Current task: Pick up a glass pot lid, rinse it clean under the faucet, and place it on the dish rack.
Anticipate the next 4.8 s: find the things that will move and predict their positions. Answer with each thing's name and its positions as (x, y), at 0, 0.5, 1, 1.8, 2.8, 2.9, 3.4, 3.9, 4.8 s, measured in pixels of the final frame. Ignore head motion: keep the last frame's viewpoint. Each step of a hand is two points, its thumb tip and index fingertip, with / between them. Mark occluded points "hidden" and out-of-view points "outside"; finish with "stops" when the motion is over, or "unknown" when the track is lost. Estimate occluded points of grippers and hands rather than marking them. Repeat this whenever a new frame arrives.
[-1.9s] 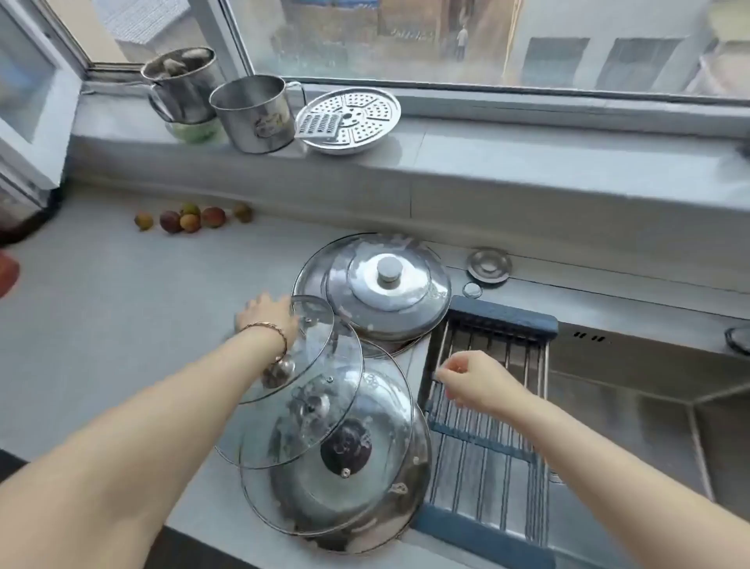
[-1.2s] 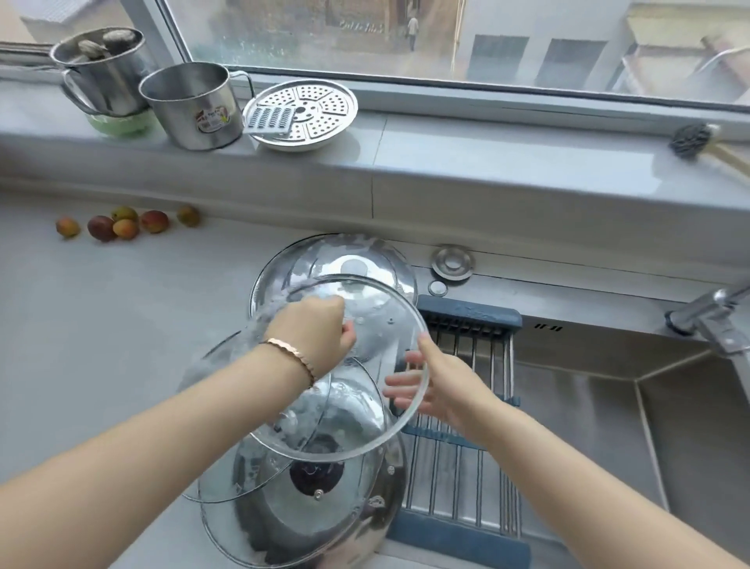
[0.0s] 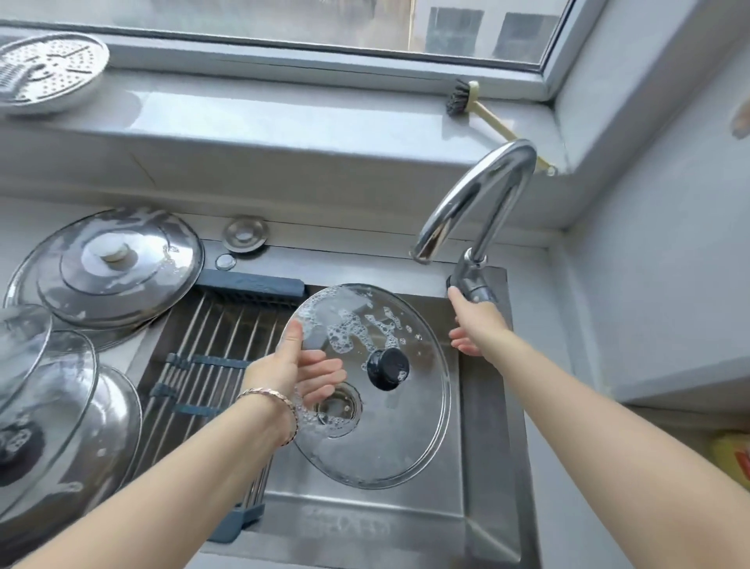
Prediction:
small glass lid with black knob: (367, 385) (367, 359) (355, 358) (331, 358) (347, 376) (366, 399) (390, 400) (363, 345) (335, 301)
left hand: (304, 319)/(323, 355) (301, 297)/(325, 331) (283, 296)/(312, 331) (251, 310)/(287, 343) (257, 325)/(292, 361) (278, 328)/(306, 370) (306, 313)/(338, 369) (275, 298)/(329, 323) (239, 308)/(290, 327)
right hand: (452, 288)/(452, 320) (474, 312)/(459, 330) (461, 303)/(459, 337) (387, 304)/(374, 328) (407, 316)/(415, 284) (392, 306)/(396, 274) (352, 295)/(381, 258) (292, 370)/(289, 321) (329, 353)/(387, 304)

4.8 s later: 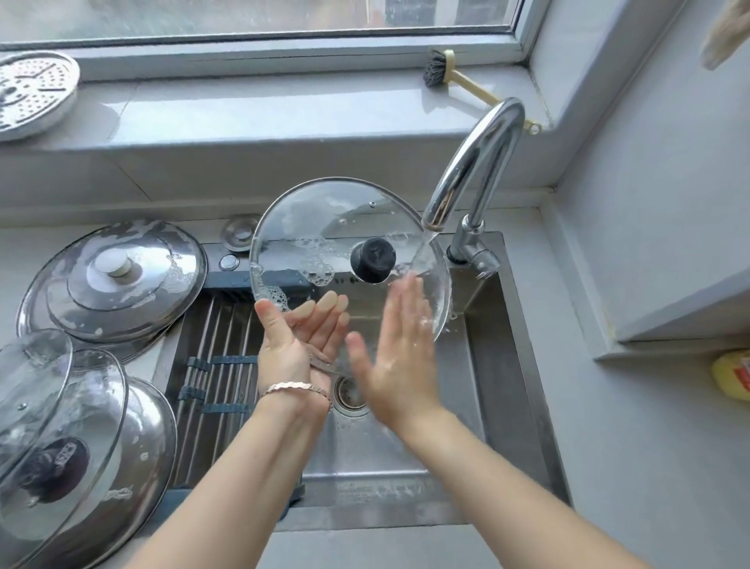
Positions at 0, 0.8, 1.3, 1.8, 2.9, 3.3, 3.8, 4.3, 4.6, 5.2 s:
small glass lid with black knob: (350, 276) (352, 299) (424, 345) (411, 370) (400, 371) (404, 380) (416, 382) (348, 330) (330, 290) (393, 370)
left hand: (261, 294)/(312, 306) (261, 311)/(310, 323) (326, 343)/(364, 357) (329, 337)/(344, 352) (316, 348)/(348, 355) (315, 346)/(345, 358) (326, 343)/(356, 355) (291, 307)/(309, 315) (310, 301)/(312, 286) (321, 340)/(336, 355)
right hand: (352, 324)/(398, 273) (393, 324)/(419, 272) (482, 271)/(466, 279) (464, 324)/(460, 333) (383, 339)/(408, 293) (366, 340)/(385, 281) (324, 380)/(319, 328) (386, 352)/(402, 329) (410, 369)/(400, 369) (317, 324)/(341, 271)

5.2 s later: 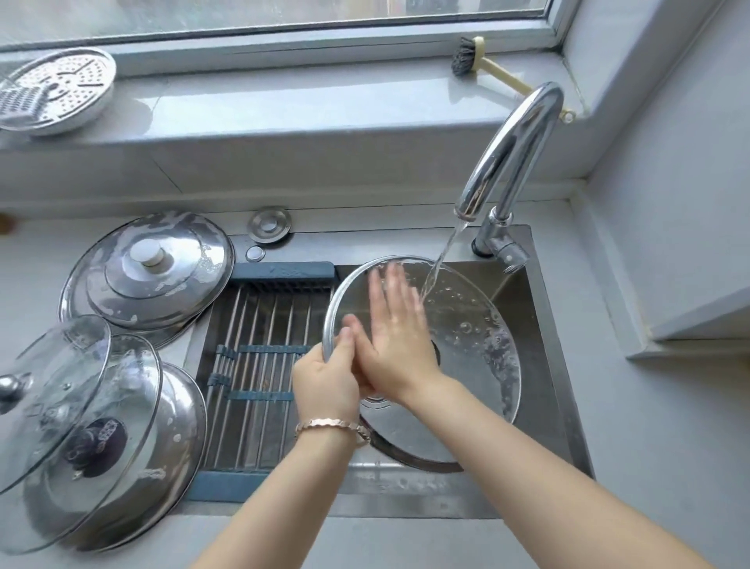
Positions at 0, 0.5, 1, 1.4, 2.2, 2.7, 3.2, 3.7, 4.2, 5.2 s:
small glass lid with black knob: (422, 361) (415, 340) (418, 335) (367, 277) (362, 352) (425, 339) (389, 358) (423, 363) (382, 356) (447, 337)
left hand: (350, 330)/(365, 345) (342, 305)/(360, 318) (336, 304)/(359, 318) (284, 259)/(310, 266) (317, 293)/(321, 309) (360, 367)/(376, 376) (335, 336)/(333, 333) (332, 332)/(331, 336) (313, 301)/(341, 315) (394, 288)/(396, 307)
right hand: (347, 314)/(369, 262) (353, 341)/(363, 276) (350, 312)/(358, 251) (394, 387)/(373, 377) (442, 339)/(438, 342) (465, 266)/(452, 253) (415, 343)/(423, 310) (466, 318)/(464, 328) (460, 345)/(427, 354) (517, 332)/(499, 348)

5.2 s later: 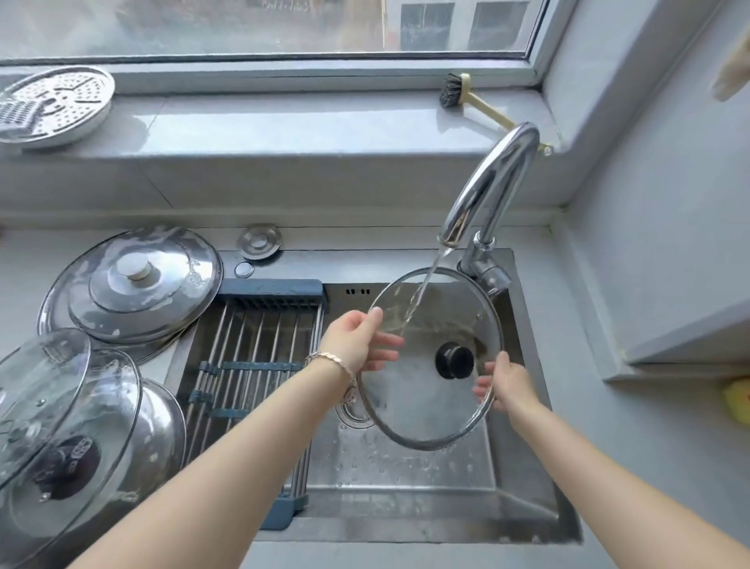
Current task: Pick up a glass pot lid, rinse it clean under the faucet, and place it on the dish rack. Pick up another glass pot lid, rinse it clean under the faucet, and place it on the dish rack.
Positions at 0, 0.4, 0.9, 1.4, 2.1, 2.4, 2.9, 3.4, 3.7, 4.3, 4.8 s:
small glass lid with black knob: (430, 358) (411, 351) (373, 368) (378, 372) (376, 401) (302, 365) (277, 367) stops
large glass lid with steel knob: (25, 404) (25, 404) (25, 404) (25, 404) (25, 404) (25, 404) (25, 404) (11, 424) outside (271, 414) (412, 405)
left hand: (379, 308)/(381, 327) (442, 297)/(427, 317) (386, 317)/(364, 339) (333, 324)/(337, 366) (223, 409)/(231, 409) (176, 383)/(186, 387) (147, 382)/(157, 390) outside outside (262, 377)/(257, 359) (301, 348)/(339, 374)
right hand: (499, 353)/(481, 368) (488, 312)/(487, 300) (445, 311)/(471, 285) (399, 364)/(403, 373) (364, 379)/(382, 378) (268, 346)/(285, 336) (248, 359)/(263, 338) (157, 374)/(167, 369) (162, 396)/(172, 393) (356, 341)/(336, 369) (494, 336)/(481, 361)

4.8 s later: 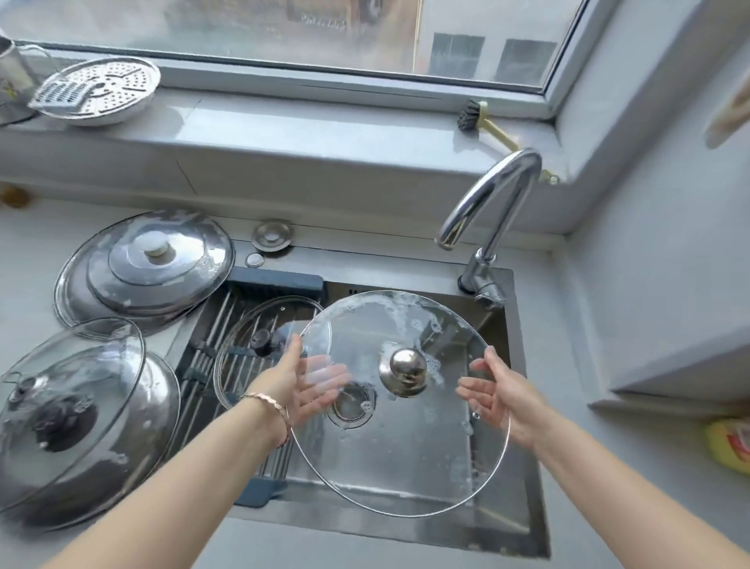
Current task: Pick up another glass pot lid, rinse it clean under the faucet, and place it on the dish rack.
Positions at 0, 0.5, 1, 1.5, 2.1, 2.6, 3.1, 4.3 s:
large glass lid with steel knob: (400, 402) (383, 362) (390, 343) (381, 340) (366, 346) (360, 326) (359, 333) (402, 390)
left hand: (302, 333)/(334, 362) (310, 290)/(335, 322) (307, 284)/(340, 311) (305, 277)/(335, 305) (307, 280)/(331, 316) (272, 294)/(310, 315) (269, 295)/(306, 320) (317, 295)/(354, 343)
right hand: (484, 345)/(470, 367) (471, 283)/(468, 305) (485, 303)/(473, 316) (413, 281)/(427, 274) (400, 303)/(399, 319) (382, 325)/(425, 297) (374, 344)/(404, 300) (353, 319)/(360, 275)

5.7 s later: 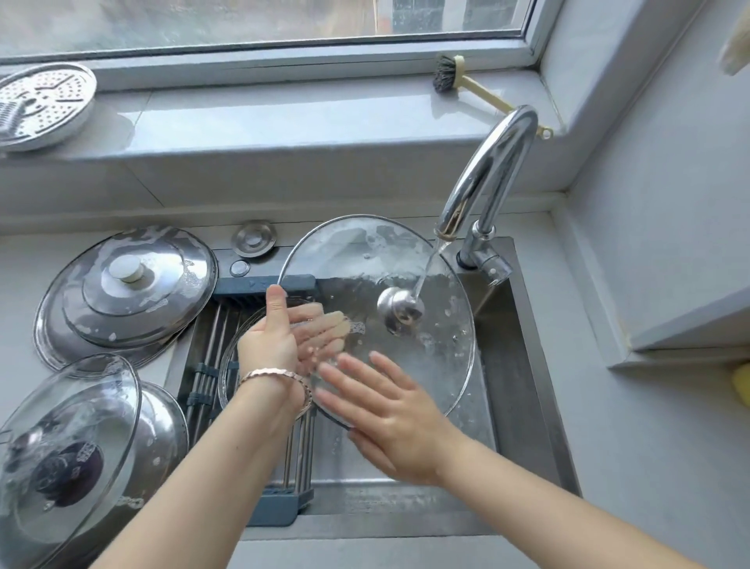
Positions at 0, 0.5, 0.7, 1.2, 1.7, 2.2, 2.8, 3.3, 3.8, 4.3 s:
large glass lid with steel knob: (375, 325) (363, 333) (363, 364) (410, 376) (461, 368) (411, 365) (432, 356) (392, 330) (388, 359) (429, 393)
left hand: (279, 281)/(321, 309) (262, 301)/(309, 323) (277, 321)/(312, 345) (362, 337)/(379, 353) (345, 384)/(371, 408) (311, 360)/(346, 350) (327, 344)/(364, 334) (289, 337)/(329, 322) (289, 343)/(328, 335) (328, 354)/(362, 355)
right hand: (345, 415)/(320, 372) (395, 379)/(414, 314) (427, 358)/(442, 335) (481, 402)/(441, 381) (542, 333)/(537, 330) (415, 345)/(445, 298) (349, 431)/(337, 361) (378, 401)/(356, 357) (446, 351)/(448, 290) (357, 392)/(359, 322)

